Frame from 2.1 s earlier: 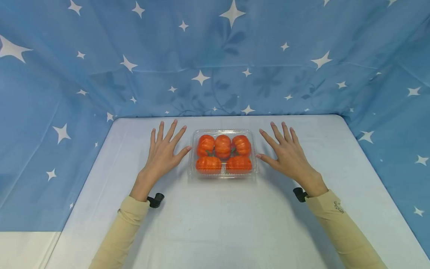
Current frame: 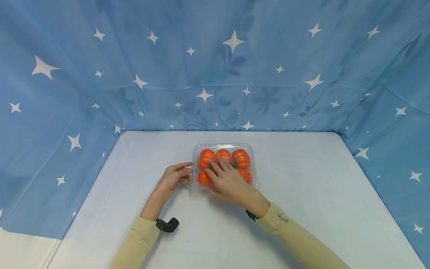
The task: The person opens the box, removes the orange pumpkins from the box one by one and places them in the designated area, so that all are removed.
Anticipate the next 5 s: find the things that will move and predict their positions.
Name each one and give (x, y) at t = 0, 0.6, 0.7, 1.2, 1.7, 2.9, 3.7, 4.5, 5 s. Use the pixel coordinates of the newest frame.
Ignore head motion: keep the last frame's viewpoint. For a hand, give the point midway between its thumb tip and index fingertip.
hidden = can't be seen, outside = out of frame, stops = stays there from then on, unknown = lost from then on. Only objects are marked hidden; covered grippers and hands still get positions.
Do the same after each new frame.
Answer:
right hand: (210, 180) (207, 180) (206, 179) (205, 179) (211, 179) (238, 175) (248, 174) (249, 164) (252, 146)

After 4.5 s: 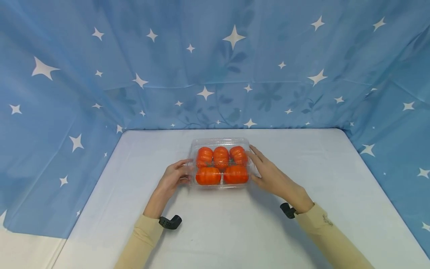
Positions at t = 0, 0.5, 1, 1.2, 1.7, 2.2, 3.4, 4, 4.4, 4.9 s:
clear plastic clamshell box: (221, 163) (221, 163) (220, 161) (220, 161) (219, 162) (218, 165) (217, 172) stops
right hand: (251, 163) (254, 144) (253, 133) (252, 131) (251, 127) (250, 126) (247, 142) (248, 143) (251, 146) (246, 164)

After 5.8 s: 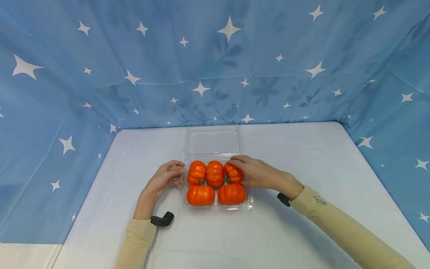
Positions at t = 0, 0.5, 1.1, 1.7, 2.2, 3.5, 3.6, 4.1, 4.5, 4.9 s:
small orange pumpkin: (234, 172) (234, 172) (235, 170) (238, 170) (244, 162) (262, 147) stops
right hand: (237, 175) (236, 175) (239, 172) (244, 169) (251, 161) (270, 144) (270, 143) (271, 147) stops

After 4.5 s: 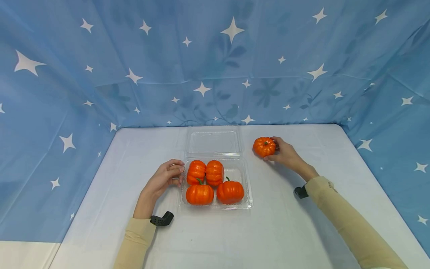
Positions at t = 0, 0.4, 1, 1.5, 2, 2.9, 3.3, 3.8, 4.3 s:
right hand: (272, 148) (273, 148) (275, 153) (264, 160) (251, 169) (231, 183) (230, 188) (228, 192) (227, 194)

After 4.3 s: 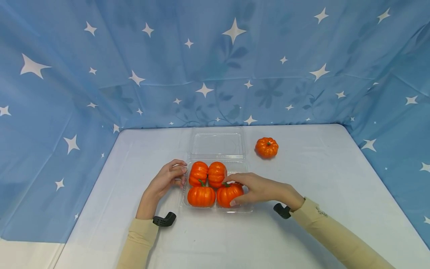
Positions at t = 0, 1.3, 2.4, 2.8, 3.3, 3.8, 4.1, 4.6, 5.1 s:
small orange pumpkin: (230, 196) (237, 188) (253, 162) (259, 157) stops
right hand: (230, 195) (239, 187) (258, 163) (264, 157) (265, 157) (263, 157) (263, 156) (254, 153) (239, 156)

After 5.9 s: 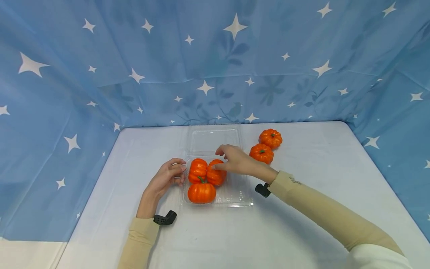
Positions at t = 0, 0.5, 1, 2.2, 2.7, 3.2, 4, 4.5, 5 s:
small orange pumpkin: (216, 173) (218, 173) (221, 176) (225, 178) (228, 174) (241, 166) (273, 157) (287, 154) (288, 155)
right hand: (218, 162) (217, 167) (223, 172) (230, 178) (235, 173) (249, 167) (282, 158) (295, 155) (295, 156)

